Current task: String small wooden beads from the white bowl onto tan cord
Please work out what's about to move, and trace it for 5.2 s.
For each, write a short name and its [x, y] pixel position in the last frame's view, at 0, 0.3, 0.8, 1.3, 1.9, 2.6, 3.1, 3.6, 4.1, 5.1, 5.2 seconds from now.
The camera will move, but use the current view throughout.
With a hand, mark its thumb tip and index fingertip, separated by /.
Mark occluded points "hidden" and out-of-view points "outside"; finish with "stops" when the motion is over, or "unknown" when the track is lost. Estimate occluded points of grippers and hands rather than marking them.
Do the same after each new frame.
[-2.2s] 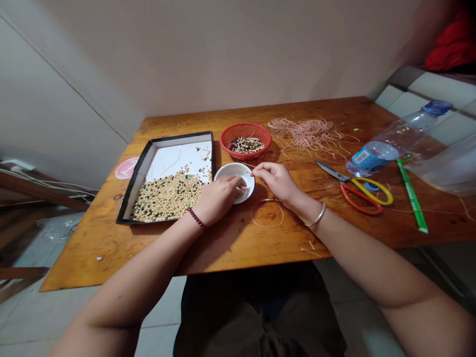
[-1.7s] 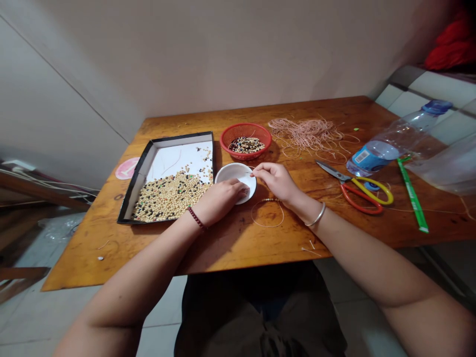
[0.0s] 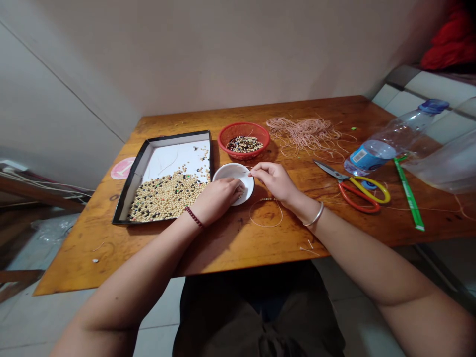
left hand: [243, 191]/[238, 192] [243, 191]/[237, 194] [240, 179]/[239, 180] [243, 177]/[240, 176] [244, 177]/[241, 176] [243, 176]/[236, 172] [244, 178]/[239, 175] [241, 173]/[241, 174] stops

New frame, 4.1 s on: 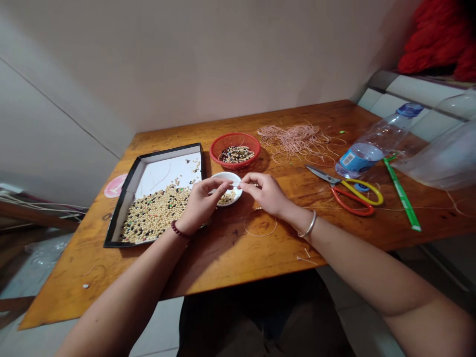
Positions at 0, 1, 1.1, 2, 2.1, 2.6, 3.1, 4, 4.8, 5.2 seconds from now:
left hand: [231, 186]/[232, 186] [234, 188]/[233, 187] [234, 187]/[233, 187] [237, 192]/[236, 192] [237, 192]/[235, 192] [228, 195]/[227, 190] [235, 203]/[234, 199] [233, 196]/[233, 195] [233, 190]/[232, 192] [233, 190]/[233, 192]

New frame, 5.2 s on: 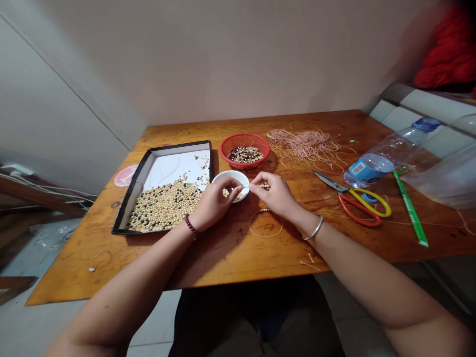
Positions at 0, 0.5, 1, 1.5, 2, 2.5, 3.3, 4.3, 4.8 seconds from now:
left hand: [242, 188]/[241, 191] [243, 188]/[242, 188] [243, 188]/[242, 187] [244, 190]/[242, 189] [244, 190]/[239, 178] [243, 187]/[235, 175] [244, 187]/[240, 186] [242, 187]/[243, 188] [232, 175]/[231, 176]
right hand: [250, 186]/[252, 188] [248, 184]/[250, 186] [249, 184]/[251, 187] [249, 185]/[252, 188] [248, 182]/[250, 184] [247, 183]/[249, 185] [253, 171]/[248, 183] [245, 184]/[241, 194] [246, 187]/[248, 190]

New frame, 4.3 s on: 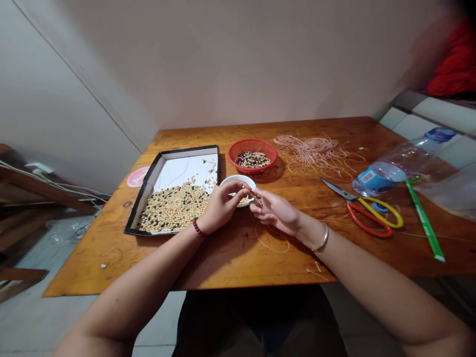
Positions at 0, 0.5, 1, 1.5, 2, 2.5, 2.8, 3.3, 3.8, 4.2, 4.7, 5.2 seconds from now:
tan cord with wooden beads: [264, 218] [267, 215] [268, 215] [268, 215] [272, 213] stops
left hand: [250, 191]/[251, 192] [241, 179]/[240, 180] [249, 188]/[249, 185] [251, 192]/[254, 187] [250, 195]/[256, 192] [249, 191]/[255, 187] [251, 191]/[254, 186] [248, 188]/[249, 187] [245, 187]/[243, 189] [249, 192]/[248, 192] [246, 189]/[244, 191] [245, 189]/[243, 191]
right hand: [253, 188]/[248, 198] [254, 191]/[255, 195] [249, 195]/[249, 197] [250, 197]/[256, 197] [263, 179]/[262, 179] [263, 177]/[264, 180] [265, 177]/[266, 183] [267, 171]/[274, 182] [279, 166]/[274, 173] [272, 172]/[269, 177] stops

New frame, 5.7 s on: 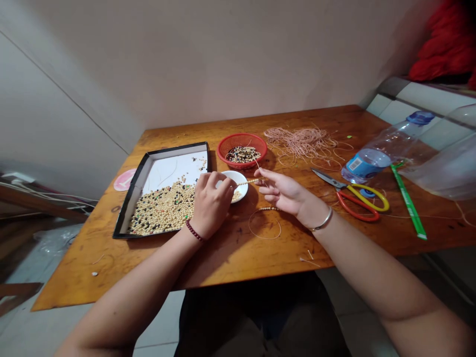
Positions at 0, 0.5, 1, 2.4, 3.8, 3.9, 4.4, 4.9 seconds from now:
left hand: [233, 187]/[234, 188] [233, 185]/[233, 187] [235, 181]/[234, 184] [235, 184]/[233, 185] [225, 178]/[224, 181] [223, 177]/[224, 180] [222, 176]/[222, 180] [218, 174]/[218, 180]
right hand: [258, 171]/[257, 175] [259, 169]/[258, 175] [258, 168]/[256, 174] [259, 168]/[253, 171] [256, 179]/[259, 177] [253, 178]/[253, 179] [246, 182]/[248, 193] [250, 179]/[252, 192]

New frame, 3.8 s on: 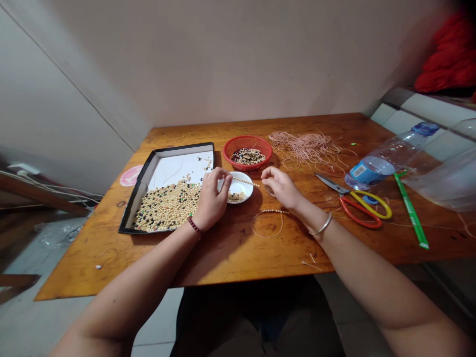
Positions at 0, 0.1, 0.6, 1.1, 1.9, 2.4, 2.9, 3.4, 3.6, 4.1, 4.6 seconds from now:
left hand: [231, 178]/[231, 180] [230, 177]/[230, 180] [229, 176]/[228, 180] [224, 174]/[225, 180] [234, 178]/[233, 183] [231, 178]/[229, 182] [228, 176]/[228, 181] [238, 181]/[236, 185] [240, 183]/[238, 187] [236, 179]/[234, 184] [231, 177]/[230, 182]
right hand: [262, 180]/[265, 179] [259, 179]/[259, 180] [252, 183]/[254, 194] [256, 180]/[257, 193] [258, 171]/[247, 188] [255, 177]/[254, 199] [253, 181]/[249, 194] [250, 185]/[246, 192] [248, 187]/[247, 199] [248, 187]/[250, 198] [250, 183]/[253, 196]

